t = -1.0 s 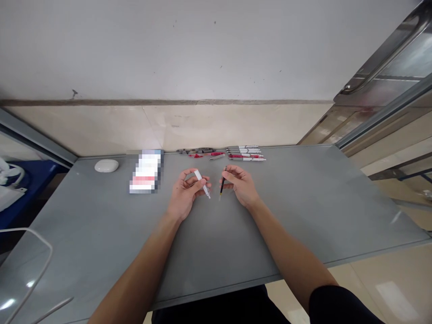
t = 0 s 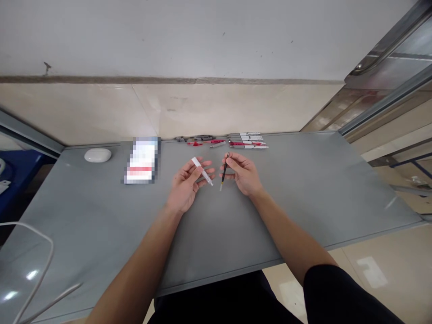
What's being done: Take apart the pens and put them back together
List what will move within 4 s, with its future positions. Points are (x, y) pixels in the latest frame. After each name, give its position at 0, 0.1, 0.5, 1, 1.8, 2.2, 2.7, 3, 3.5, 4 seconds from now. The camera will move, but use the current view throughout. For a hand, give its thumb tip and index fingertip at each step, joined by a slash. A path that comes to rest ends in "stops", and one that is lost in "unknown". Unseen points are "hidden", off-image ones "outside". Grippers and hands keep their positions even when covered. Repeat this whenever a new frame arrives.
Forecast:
left hand: (203, 166)/(204, 159) (203, 166)/(203, 158) (201, 167)/(202, 159) (201, 168)/(197, 166) (205, 170)/(199, 166) (203, 168)/(198, 162) stops

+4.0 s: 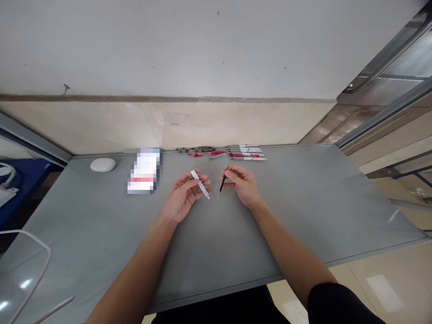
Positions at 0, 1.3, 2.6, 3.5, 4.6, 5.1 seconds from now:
black ink refill: (223, 182) (219, 189) (223, 186) (220, 193) (226, 190) (224, 187)
left hand: (200, 179)/(201, 172) (201, 181)/(194, 180) (207, 185)/(203, 179) (207, 183)/(205, 177) (201, 180)/(201, 174) (195, 177)/(192, 175)
right hand: (227, 172)/(225, 170) (225, 176)/(221, 174) (227, 173)/(225, 172) (219, 181)/(219, 177) (227, 176)/(223, 172) (228, 173)/(226, 171)

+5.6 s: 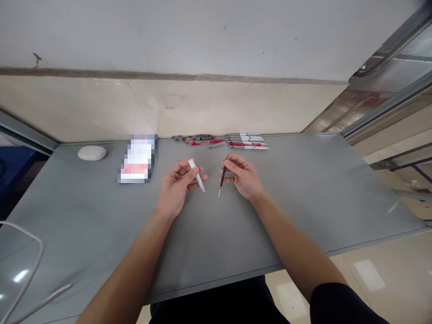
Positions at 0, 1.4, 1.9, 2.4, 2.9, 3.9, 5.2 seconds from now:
white pen barrel: (197, 175) (200, 178) (201, 168) (198, 166) (207, 171) (221, 170) (194, 167)
black ink refill: (223, 176) (223, 176) (224, 175) (227, 169) (228, 167) (236, 159) (191, 148)
left hand: (199, 168)/(197, 163) (205, 170)/(201, 166) (206, 160)/(200, 156) (199, 160)/(193, 158) (213, 166)/(212, 159) (229, 170)/(230, 174) (197, 158)/(199, 158)
right hand: (227, 162)/(224, 160) (225, 164)/(222, 163) (228, 162)/(224, 160) (235, 156)/(233, 155) (237, 154)/(235, 153) (244, 151)/(245, 152) (219, 151)/(215, 146)

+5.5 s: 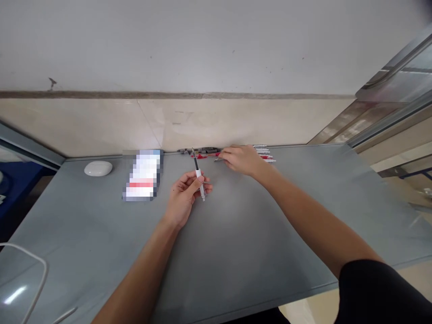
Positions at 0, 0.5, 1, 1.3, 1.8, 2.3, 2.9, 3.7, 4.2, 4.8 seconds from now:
white pen barrel: (201, 184) (202, 184) (202, 185) (203, 187) (198, 184) (199, 184) (208, 181) (213, 177) (213, 179) (215, 185)
black ink refill: (196, 165) (198, 165) (198, 165) (198, 165) (193, 163) (195, 163) (217, 164) (228, 168) (228, 171) (228, 175)
gray pen grip section: (220, 160) (218, 159) (222, 155) (227, 172) (228, 176) (226, 177) (236, 165) (251, 157) (251, 158) (243, 161)
left hand: (204, 176)/(204, 174) (205, 177)/(205, 174) (205, 177)/(205, 175) (205, 179)/(206, 176) (200, 176)/(201, 174) (202, 176)/(202, 173) (219, 176)/(219, 174) (224, 178)/(223, 178) (224, 181)/(224, 180) (226, 186)/(226, 187)
right hand: (227, 158)/(221, 158) (226, 155)/(216, 157) (224, 157)/(220, 154) (229, 167)/(224, 163) (229, 173)/(224, 168) (228, 176)/(225, 171) (240, 163)/(241, 157) (256, 154)/(260, 152) (256, 155)/(260, 153) (245, 160)/(248, 156)

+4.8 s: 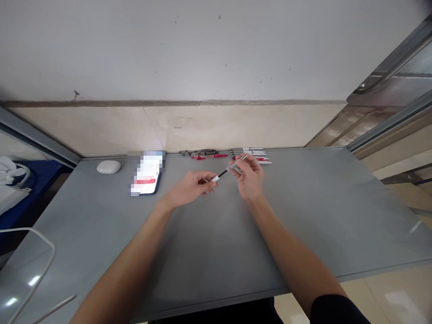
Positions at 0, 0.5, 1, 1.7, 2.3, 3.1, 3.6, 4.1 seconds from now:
white pen barrel: (209, 183) (208, 192) (210, 198) (213, 191) (212, 195) (214, 186) (216, 193) (216, 185)
gray pen grip section: (237, 162) (225, 169) (227, 176) (227, 175) (229, 176) (229, 173) (235, 175) (232, 172)
left hand: (219, 183)/(220, 185) (218, 187)/(219, 192) (219, 191)/(221, 200) (220, 189)/(221, 196) (220, 189)/(224, 198) (221, 187)/(222, 190) (225, 185)/(227, 194) (224, 185)/(226, 188)
right hand: (237, 161)/(241, 157) (226, 168)/(228, 160) (229, 172)/(230, 168) (229, 171)/(232, 168) (233, 170)/(234, 167) (232, 169)/(234, 165) (237, 168)/(240, 167) (236, 166)/(237, 165)

